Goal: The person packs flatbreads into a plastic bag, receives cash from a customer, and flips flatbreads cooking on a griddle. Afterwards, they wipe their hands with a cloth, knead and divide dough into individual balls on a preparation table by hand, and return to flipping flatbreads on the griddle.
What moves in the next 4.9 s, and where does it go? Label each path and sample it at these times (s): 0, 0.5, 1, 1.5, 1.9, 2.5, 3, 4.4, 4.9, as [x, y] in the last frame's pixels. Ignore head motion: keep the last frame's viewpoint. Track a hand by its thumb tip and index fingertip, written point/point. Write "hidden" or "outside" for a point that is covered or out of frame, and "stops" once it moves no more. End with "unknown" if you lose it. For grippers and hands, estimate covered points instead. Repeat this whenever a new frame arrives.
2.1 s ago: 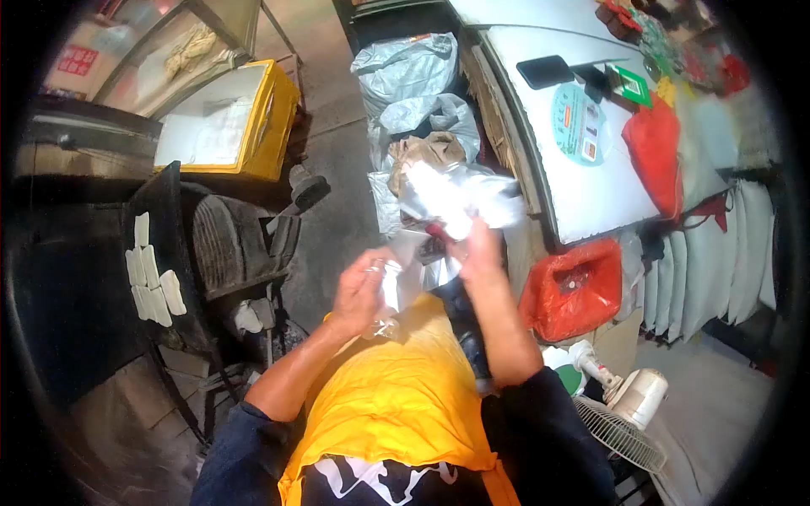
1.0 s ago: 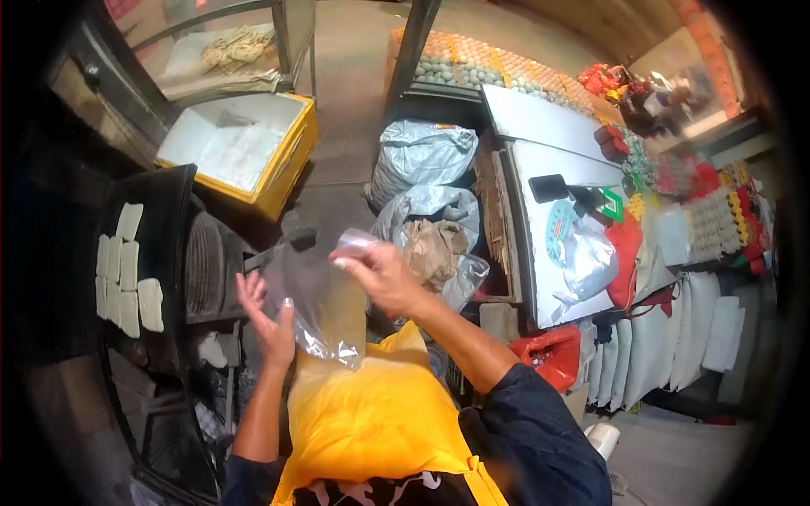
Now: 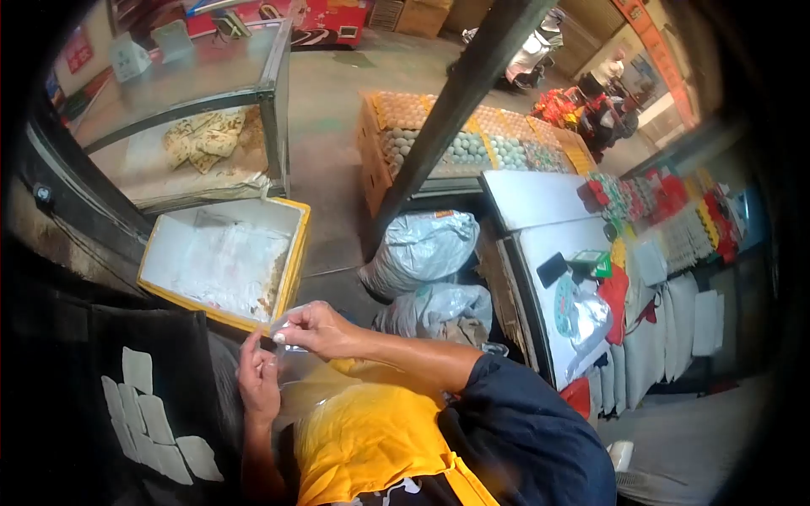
clear plastic bag: [301, 367] [300, 281] [268, 330] [259, 330] [249, 252] [282, 250] [278, 248] [205, 218] [181, 230]
stack of baked flatbreads: [213, 139] [213, 139] [213, 139] [213, 139] [213, 139] [210, 141] [210, 146] [231, 267] [219, 237]
left hand: [270, 360]/[256, 331] [274, 279]/[269, 268] [213, 324]/[226, 324] [211, 324]/[210, 328] [225, 282]/[217, 265] [256, 278]/[250, 266] [252, 279]/[248, 265] [168, 232]/[170, 205] [180, 251]/[183, 230]
right hand: [284, 337]/[289, 340] [271, 260]/[268, 264] [227, 308]/[231, 317] [257, 326]/[260, 324] [213, 188]/[217, 184] [210, 145]/[222, 140] [203, 137]/[213, 139] [229, 232]/[216, 246] [215, 206]/[203, 219]

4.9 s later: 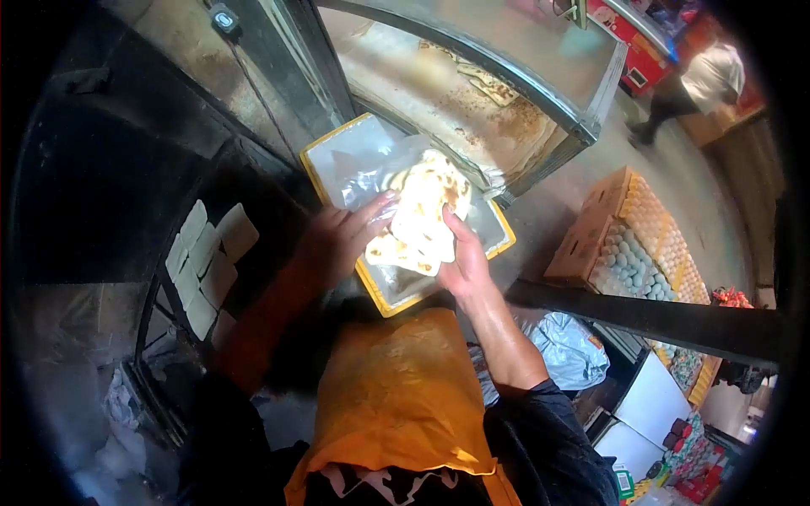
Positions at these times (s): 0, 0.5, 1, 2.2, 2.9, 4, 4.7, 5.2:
clear plastic bag: [386, 183] [467, 119] [523, 47] [522, 42] [522, 42] [522, 42] [516, 41] [511, 27]
stack of baked flatbreads: [419, 215] [512, 107] [530, 38] stops
stack of baked flatbreads: [426, 65] [426, 65] [426, 65] [440, 57] [440, 58] [414, 132] [550, 177] [537, 27]
left hand: [370, 230]/[391, 212] [386, 235]/[411, 214] [470, 75]/[469, 46] [440, 67]/[430, 36] [433, 50]/[432, 52] [393, 145]/[396, 115] [480, 7]/[477, 10] outside
right hand: [445, 209]/[420, 202] [544, 119]/[524, 94] [489, 228]/[485, 223] unknown

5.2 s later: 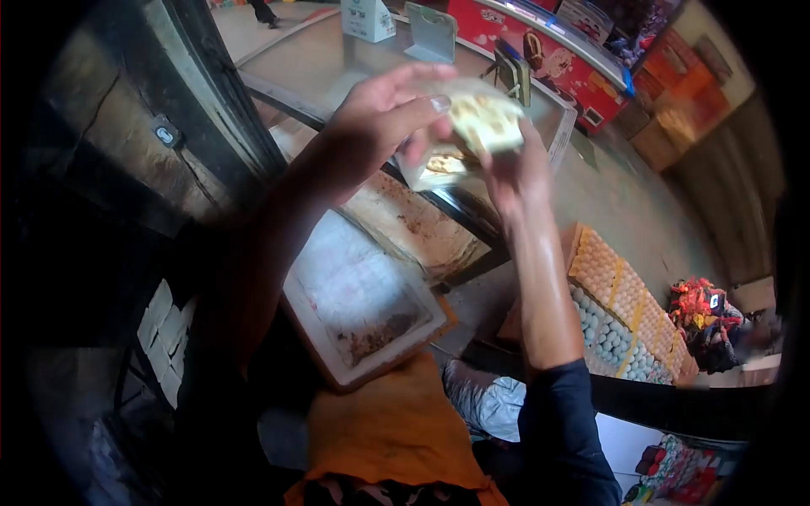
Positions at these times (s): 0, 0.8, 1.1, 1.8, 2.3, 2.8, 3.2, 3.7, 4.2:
clear plastic bag: [449, 137] [485, 118] [485, 118] [485, 118] [485, 118] [485, 118] [485, 118] [328, 101] [378, 120]
stack of baked flatbreads: [482, 118] [487, 96] stops
stack of baked flatbreads: [436, 157] [436, 157] hidden hidden hidden [294, 266] [320, 256] [373, 129] [396, 83]
left hand: [440, 101]/[452, 86] [384, 203]/[385, 205] [408, 189]/[411, 192] [341, 181]/[344, 164] [305, 200]/[314, 198] [210, 263]/[235, 235] [212, 187]/[222, 166] [283, 46]/[302, 44] [355, 59]/[364, 57]
right hand: [515, 122]/[488, 117] [519, 147]/[517, 147] [499, 149]/[504, 138] [321, 162]/[332, 133] [322, 137]/[344, 104] [249, 261]/[262, 258] [262, 267]/[272, 239] [388, 94]/[351, 101] [421, 67]/[407, 76]

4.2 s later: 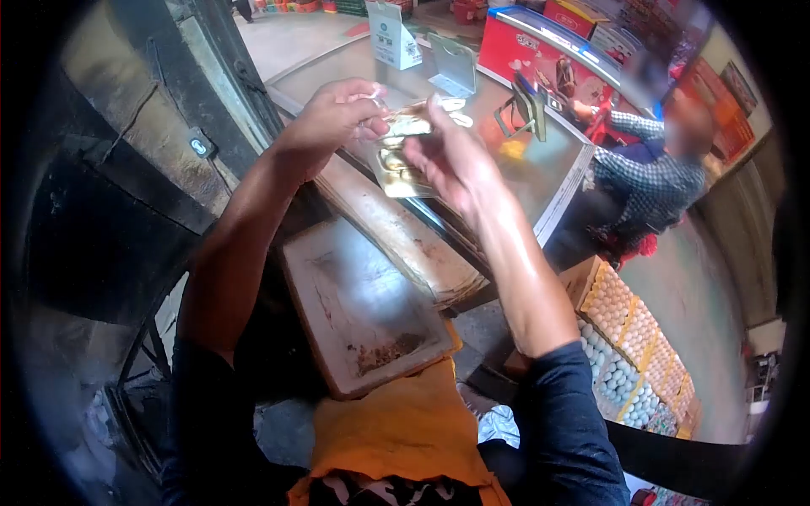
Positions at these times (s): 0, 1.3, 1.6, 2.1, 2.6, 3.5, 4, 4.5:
clear plastic bag: [405, 152] [479, 138] [482, 171] [474, 178] [494, 208] [508, 202] [502, 211] [509, 214]
stack of baked flatbreads: [405, 181] [514, 191] [517, 226] [527, 232] [555, 262] stops
stack of baked flatbreads: [399, 154] [523, 171] [523, 199] [520, 200] [535, 221] stops
stack of baked flatbreads: [420, 121] [488, 130] [499, 157] [492, 161] [525, 180] [525, 180] [514, 182] [590, 152]
left hand: [379, 102]/[388, 100] [462, 70]/[452, 78] [472, 98]/[454, 115] [428, 159]/[421, 160] [471, 164]/[481, 155] [492, 135]/[490, 115] [506, 159]/[505, 144] [493, 159]/[493, 143]
right hand: [439, 112]/[427, 119] [608, 125]/[596, 119] [598, 163]/[580, 161] [601, 179]/[595, 166] [610, 182]/[607, 183] [621, 194]/[610, 194] [543, 182]/[547, 153] [617, 168]/[611, 151]

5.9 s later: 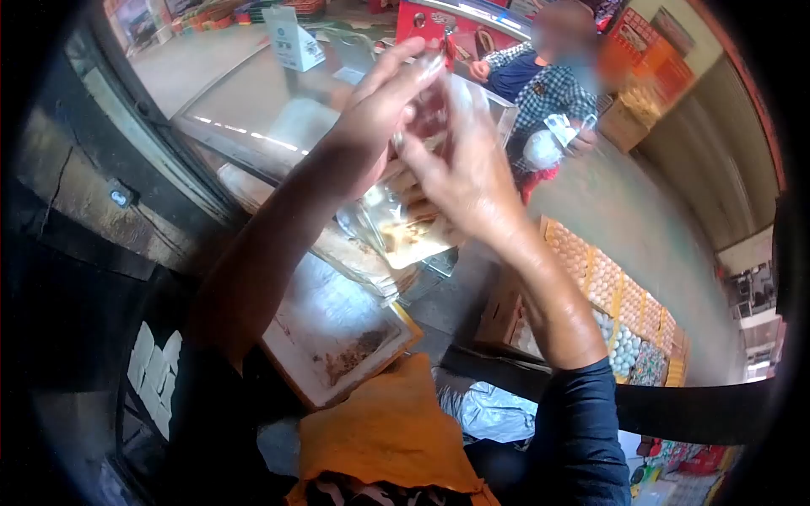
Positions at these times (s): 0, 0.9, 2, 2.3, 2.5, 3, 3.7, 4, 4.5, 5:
clear plastic bag: [402, 215] [539, 279] [501, 226] [504, 213] [506, 204] [506, 203] hidden hidden hidden hidden
stack of baked flatbreads: [413, 243] [534, 298] [499, 242] [502, 229] [505, 219] [504, 218] hidden hidden hidden hidden
stack of baked flatbreads: [405, 210] [541, 276] [500, 224] [504, 211] [505, 202] [505, 202] hidden hidden hidden hidden
stack of baked flatbreads: [402, 181] [542, 257] [501, 209] [505, 196] [506, 188] [506, 187] hidden hidden hidden hidden
purple banknote: [561, 128] [561, 128] [556, 163] [536, 143] [443, 137] [368, 258] [305, 327] [276, 360] [167, 456] [184, 485]
left hand: [424, 48]/[441, 43] [626, 245]/[628, 192] [561, 154]/[561, 158] [531, 145]/[534, 146] [430, 150]/[437, 156] [349, 281]/[366, 281] [316, 354]/[322, 348] [297, 381]/[303, 371] [193, 463]/[178, 453] [217, 495]/[204, 484]
right hand: [415, 129]/[431, 81] [598, 249]/[594, 239] [525, 200]/[523, 199] [527, 188]/[525, 184] [526, 178]/[522, 176] [522, 173]/[522, 173] [517, 170]/[520, 166] [510, 217]/[510, 213] [191, 419]/[183, 395] [181, 419]/[170, 398]

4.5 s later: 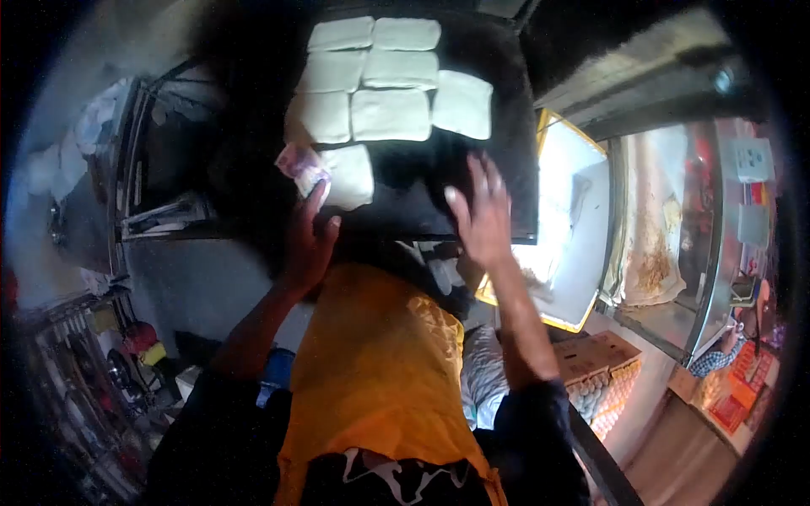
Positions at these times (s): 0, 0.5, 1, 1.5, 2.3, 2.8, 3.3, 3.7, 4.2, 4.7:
purple banknote: [304, 168] [266, 226] [277, 202] [261, 167] [307, 140] [343, 372] [267, 462] [209, 434] [211, 418] hidden
raw rectangular flatbread: [390, 115] [389, 113] [498, 146] stops
raw rectangular flatbread: [462, 104] [462, 104] [468, 95] [500, 73] stops
raw rectangular flatbread: [400, 70] [400, 70] [400, 70] [400, 67] [436, 170] [440, 184] stops
left hand: [337, 220]/[328, 183] [295, 275]/[291, 244] [302, 259]/[300, 224] [283, 226]/[284, 195] [309, 197]/[319, 170] [320, 347]/[332, 343] [263, 434]/[290, 440] [217, 415]/[219, 414] [194, 450]/[201, 447] unknown
right hand: [456, 195]/[479, 161] [383, 151]/[401, 116] [442, 138]/[465, 115] [392, 102]/[403, 76] [398, 202]/[426, 173] [386, 363]/[390, 355] [293, 455]/[304, 445] [215, 434]/[216, 431] [197, 408]/[199, 406] [233, 409]/[238, 407]

